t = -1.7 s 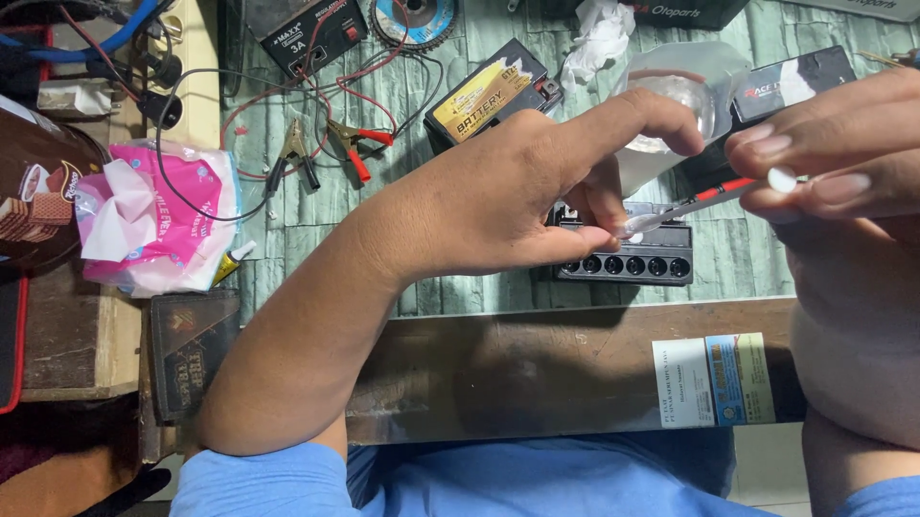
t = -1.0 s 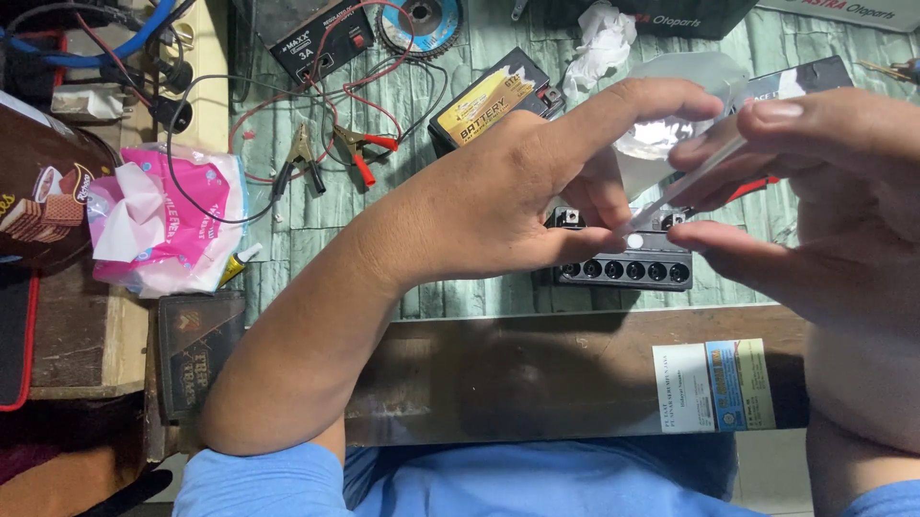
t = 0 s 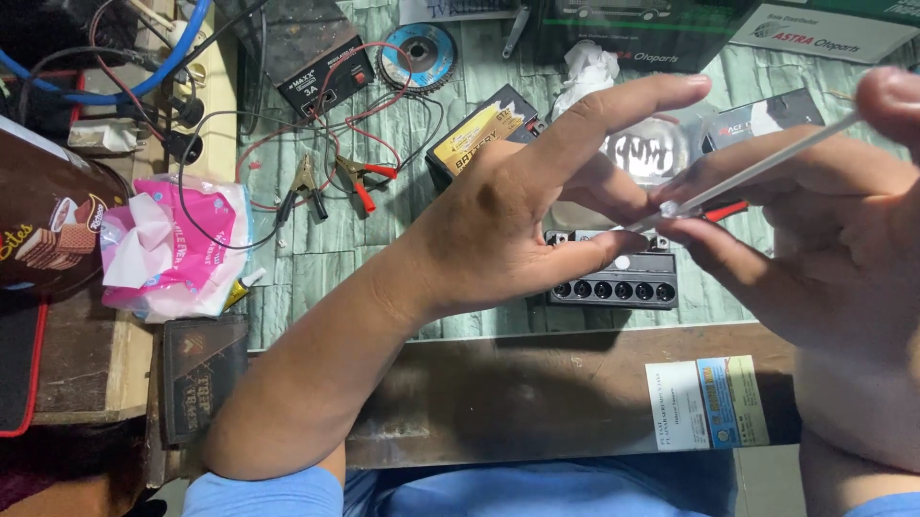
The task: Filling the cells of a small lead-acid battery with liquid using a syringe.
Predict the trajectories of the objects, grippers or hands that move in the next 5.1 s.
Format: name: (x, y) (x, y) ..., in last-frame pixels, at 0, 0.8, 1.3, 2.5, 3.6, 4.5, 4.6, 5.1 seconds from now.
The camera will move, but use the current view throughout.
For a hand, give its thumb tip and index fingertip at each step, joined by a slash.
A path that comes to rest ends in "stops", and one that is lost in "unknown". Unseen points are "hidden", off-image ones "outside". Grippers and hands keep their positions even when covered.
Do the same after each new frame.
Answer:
thin clear syringe with white plunger: (714, 191) (857, 68) (828, 73) (793, 91) (616, 254) (583, 256) (584, 257) (578, 262)
left hand: (639, 242)/(678, 97) (627, 175)/(627, 69) (628, 179)/(624, 68) (624, 181)/(631, 76) (554, 231)/(644, 188) (561, 273)/(650, 170) (579, 274)/(655, 169) (555, 276)/(657, 171)
right hand: (667, 233)/(854, 75) (825, 65)/(891, 37) (793, 78)/(831, 64) (807, 87)/(886, 46) (628, 260)/(652, 227) (599, 260)/(592, 253) (603, 270)/(595, 257) (606, 261)/(599, 259)

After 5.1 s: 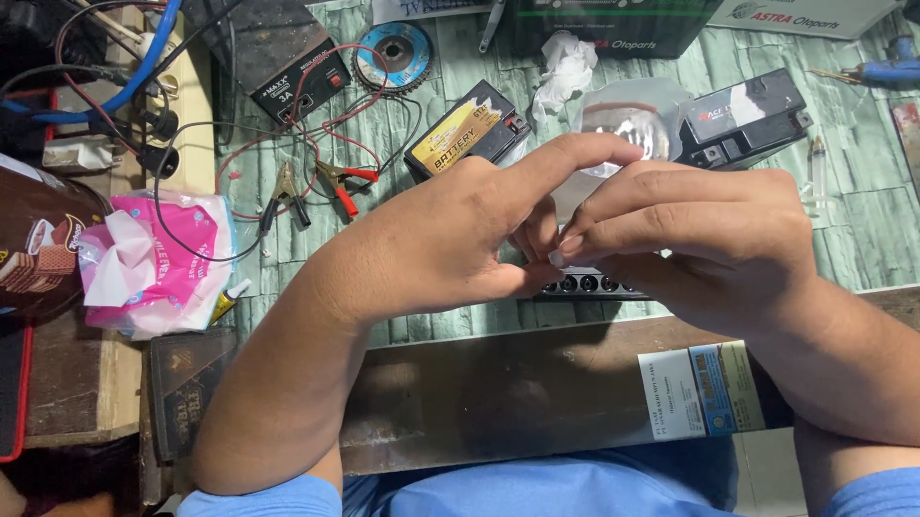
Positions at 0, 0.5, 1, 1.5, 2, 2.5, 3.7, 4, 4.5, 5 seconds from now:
thin clear syringe with white plunger: (558, 258) (566, 254) (575, 252) (583, 251) (589, 253) (566, 248) (635, 201) (763, 121) (808, 44) (799, 45)
left hand: (538, 273)/(632, 161) (558, 278)/(624, 173) (554, 279)/(623, 179) (558, 281)/(622, 188) (553, 285)/(623, 184) (555, 283)/(625, 160) (593, 253)/(627, 63) (598, 210)/(583, 13) (598, 203)/(589, 23) (599, 207)/(597, 36)
right hand: (584, 256)/(578, 255) (592, 248)/(592, 246) (604, 250)/(620, 235) (621, 253)/(666, 237) (621, 255)/(676, 226) (592, 278)/(599, 193) (616, 251)/(722, 120) (773, 116)/(778, 96) (842, 57)/(814, 23) (814, 39)/(797, 29)

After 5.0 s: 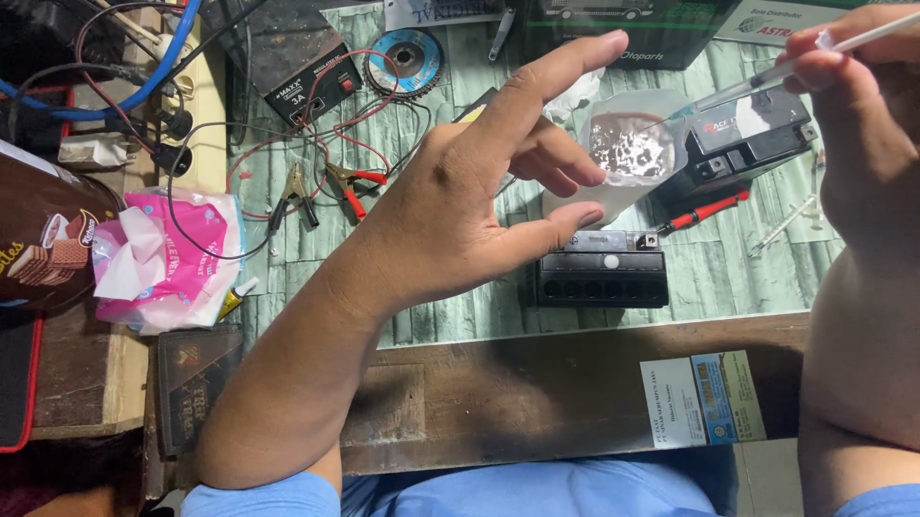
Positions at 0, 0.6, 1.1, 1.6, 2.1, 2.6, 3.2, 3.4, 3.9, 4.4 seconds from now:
thin clear syringe with white plunger: (802, 60) (781, 72) (797, 71) (600, 258) (585, 262) (591, 265) (591, 263) (591, 263) (593, 261) (600, 261)
left hand: (603, 214)/(604, 49) (599, 219)/(611, 64) (588, 219)/(610, 71) (558, 263)/(625, 169) (584, 280)/(635, 178) (572, 274)/(654, 162) (583, 279)/(658, 154) (585, 279)/(658, 157) (584, 279)/(660, 155) (581, 284)/(656, 163)
right hand: (817, 55)/(800, 45) (809, 64)/(848, 15) (884, 50)/(841, 40) (607, 257)/(624, 227) (598, 262)/(597, 244) (606, 272)/(608, 250) (609, 276)/(611, 250) (613, 275)/(611, 249) (615, 275)/(619, 248) (638, 277)/(628, 249)

